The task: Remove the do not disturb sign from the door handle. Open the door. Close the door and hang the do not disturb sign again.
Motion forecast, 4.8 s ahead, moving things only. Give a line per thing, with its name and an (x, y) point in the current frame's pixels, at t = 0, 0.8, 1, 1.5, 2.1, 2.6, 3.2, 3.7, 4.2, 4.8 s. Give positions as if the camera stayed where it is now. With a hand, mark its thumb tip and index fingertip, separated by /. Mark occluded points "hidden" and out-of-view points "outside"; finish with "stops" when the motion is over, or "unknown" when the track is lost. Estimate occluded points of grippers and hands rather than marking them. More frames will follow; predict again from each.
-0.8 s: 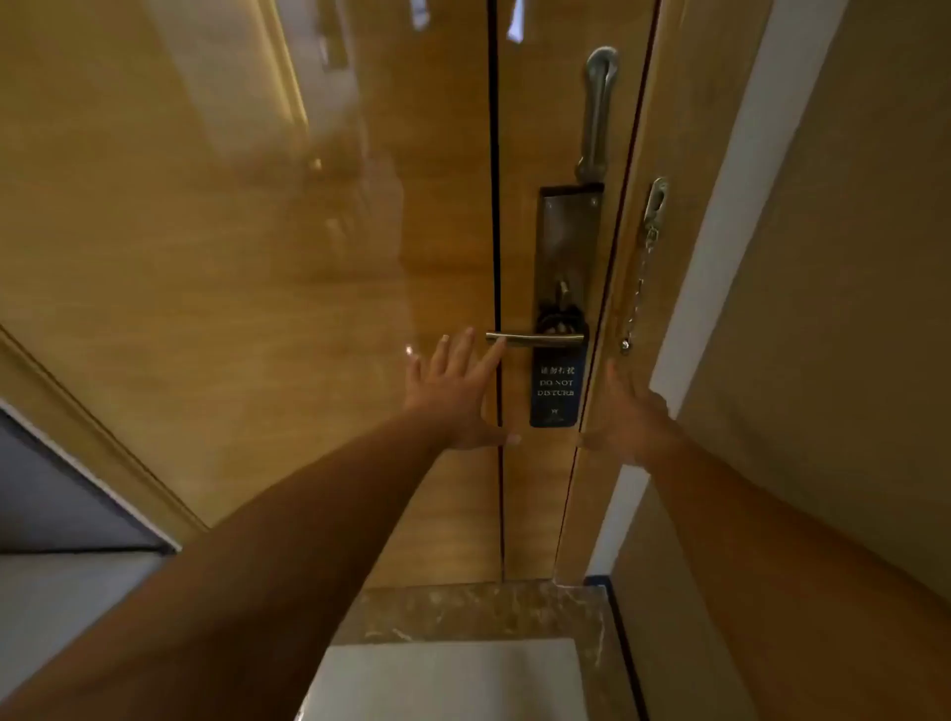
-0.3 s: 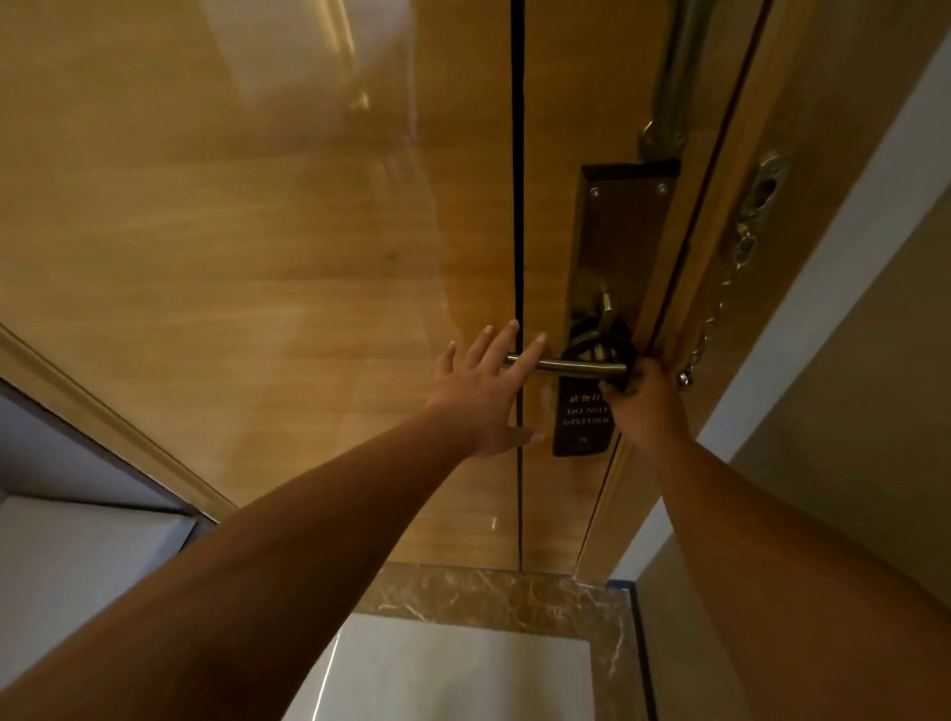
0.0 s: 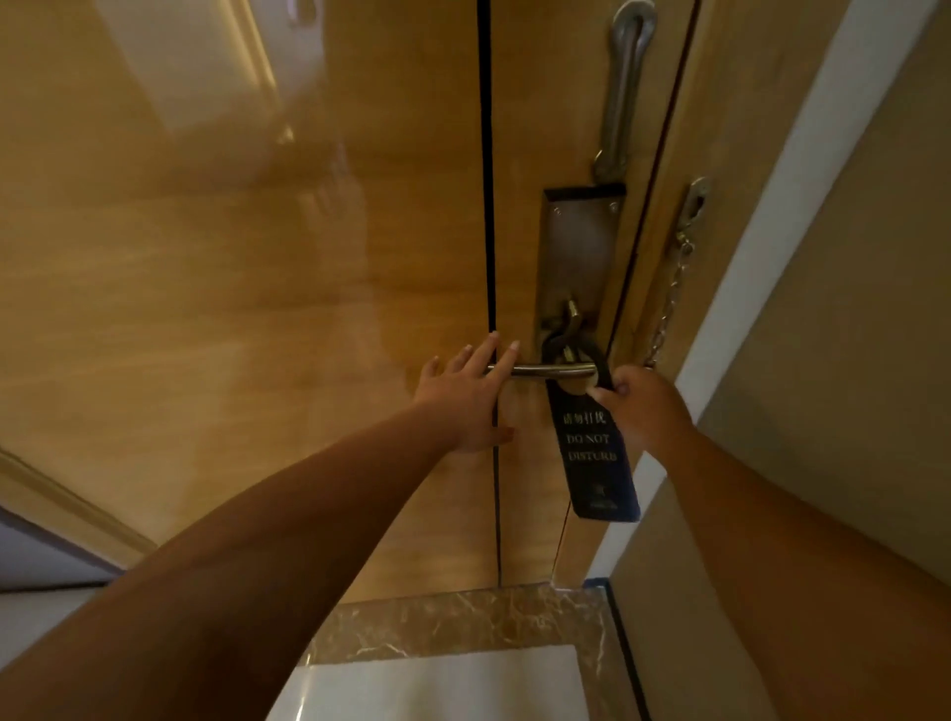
dark blue do not disturb sign: (590, 439) (584, 472) (667, 513) (641, 502) (586, 460) (667, 684) outside outside outside hidden
wooden door with metal lever handle: (357, 282) (332, 265) (366, 267) (408, 277) (374, 266) (338, 361) outside outside hidden hidden
left hand: (520, 428)/(516, 337) (514, 362)/(505, 348) (552, 392)/(529, 379) (563, 404)/(564, 400) (564, 449)/(558, 453) (534, 570)/(522, 582) outside unknown
right hand: (591, 388)/(611, 403) (606, 410)/(619, 422) (690, 452)/(697, 463) (650, 480)/(649, 480) (603, 414)/(580, 412) (657, 595)/(618, 571) outside outside unknown

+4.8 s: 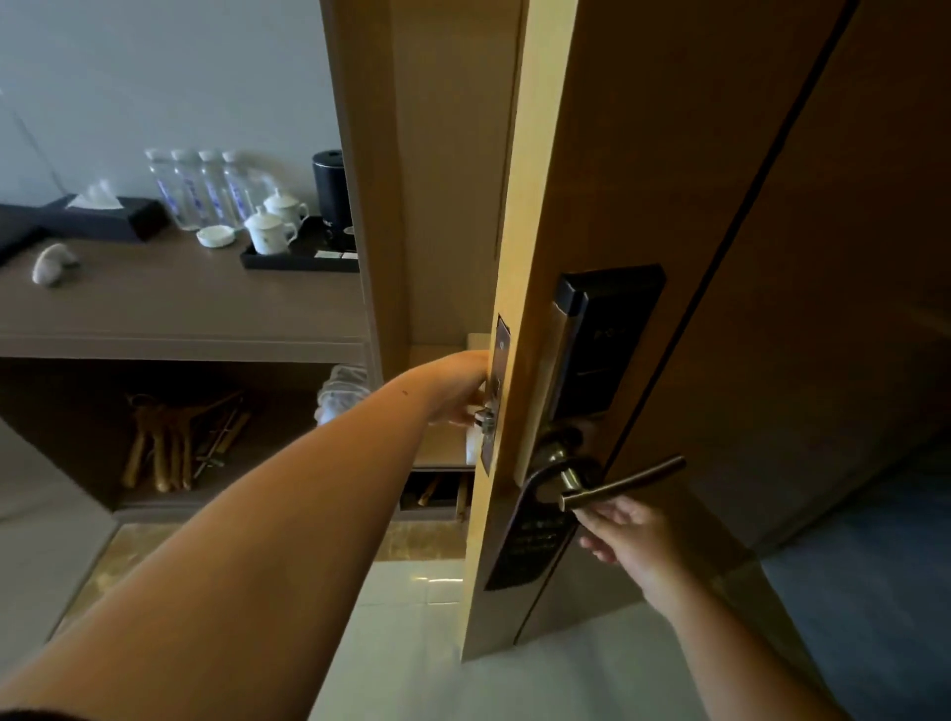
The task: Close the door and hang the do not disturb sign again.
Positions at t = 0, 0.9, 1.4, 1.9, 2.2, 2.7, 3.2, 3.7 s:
wooden door with metal lever handle: (669, 327) outside outside outside outside outside outside outside
left hand: (520, 378)/(522, 388) (718, 648)/(708, 615) outside outside outside outside outside outside
right hand: (574, 516)/(577, 513) outside outside unknown

